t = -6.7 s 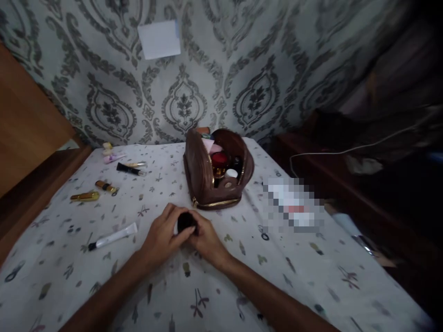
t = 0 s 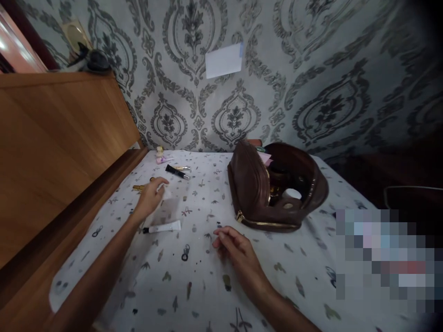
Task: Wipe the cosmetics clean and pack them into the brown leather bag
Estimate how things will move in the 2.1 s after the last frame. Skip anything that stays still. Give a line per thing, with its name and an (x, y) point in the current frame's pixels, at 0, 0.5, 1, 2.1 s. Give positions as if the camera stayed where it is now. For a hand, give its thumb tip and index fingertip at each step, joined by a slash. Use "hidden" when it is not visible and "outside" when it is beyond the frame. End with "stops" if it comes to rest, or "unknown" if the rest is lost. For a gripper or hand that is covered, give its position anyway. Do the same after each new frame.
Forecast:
small amber bottle with gold cap: (177, 195) (200, 214) (236, 244) (255, 249)
white wipe: (163, 192) (180, 213) (210, 250) (213, 246)
left hand: (164, 187)/(170, 185) (162, 187)/(166, 189) (225, 236)/(226, 238) (216, 240)/(219, 227)
right hand: (218, 229)/(214, 234) (218, 237)/(213, 244) (218, 247)/(213, 235) (227, 249)/(226, 249)

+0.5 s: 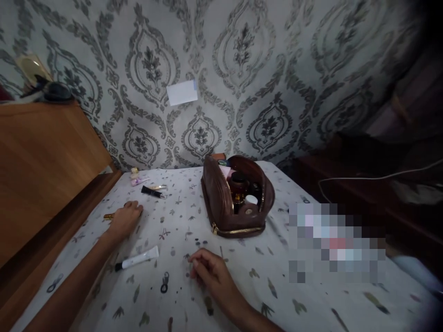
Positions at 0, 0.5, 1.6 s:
small amber bottle with gold cap: (162, 238) (192, 261) (214, 262)
white wipe: (152, 238) (181, 273) (189, 267)
left hand: (135, 212)/(140, 213) (194, 254)/(196, 255) (191, 260)/(194, 245)
right hand: (190, 257)/(188, 265) (190, 268)/(187, 255) (196, 268)/(197, 267)

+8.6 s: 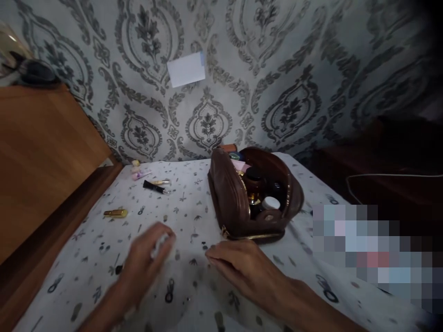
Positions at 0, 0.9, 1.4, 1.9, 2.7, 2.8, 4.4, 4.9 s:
slim gold perfume bottle: (116, 213) (168, 220) (204, 247) (207, 277) (210, 279) (210, 279) hidden (292, 201)
white wipe: (159, 245) (158, 245) (202, 271) (213, 325) (221, 290) (220, 289) hidden (239, 233)
left hand: (172, 236)/(172, 244) (165, 228)/(164, 213) (215, 264)/(210, 235) (220, 268)/(210, 288) (245, 308)/(231, 261) (243, 306)/(230, 259) unknown
right hand: (213, 257)/(210, 269) (205, 280)/(195, 257) (234, 282)/(224, 285) (249, 279)/(234, 267) (231, 288)/(229, 284) (231, 288)/(229, 283) unknown

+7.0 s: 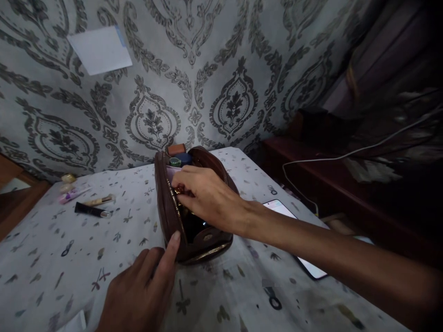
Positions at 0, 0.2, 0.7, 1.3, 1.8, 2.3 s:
left hand: (162, 266)/(176, 234) (165, 266)/(177, 234) (169, 267)/(177, 235) (145, 295)/(153, 269) outside/(75, 316) (65, 328)/(81, 310)
right hand: (181, 193)/(176, 196) (181, 189)/(172, 194) (180, 189)/(173, 189) (151, 331)/outside outside outside

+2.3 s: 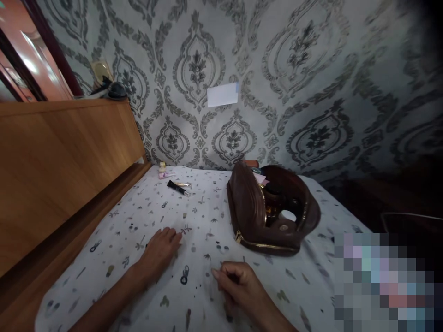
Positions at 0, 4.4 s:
left hand: (176, 242)/(181, 239) (256, 268)/(256, 261)
right hand: (210, 267)/(224, 291) (238, 276)/(229, 268)

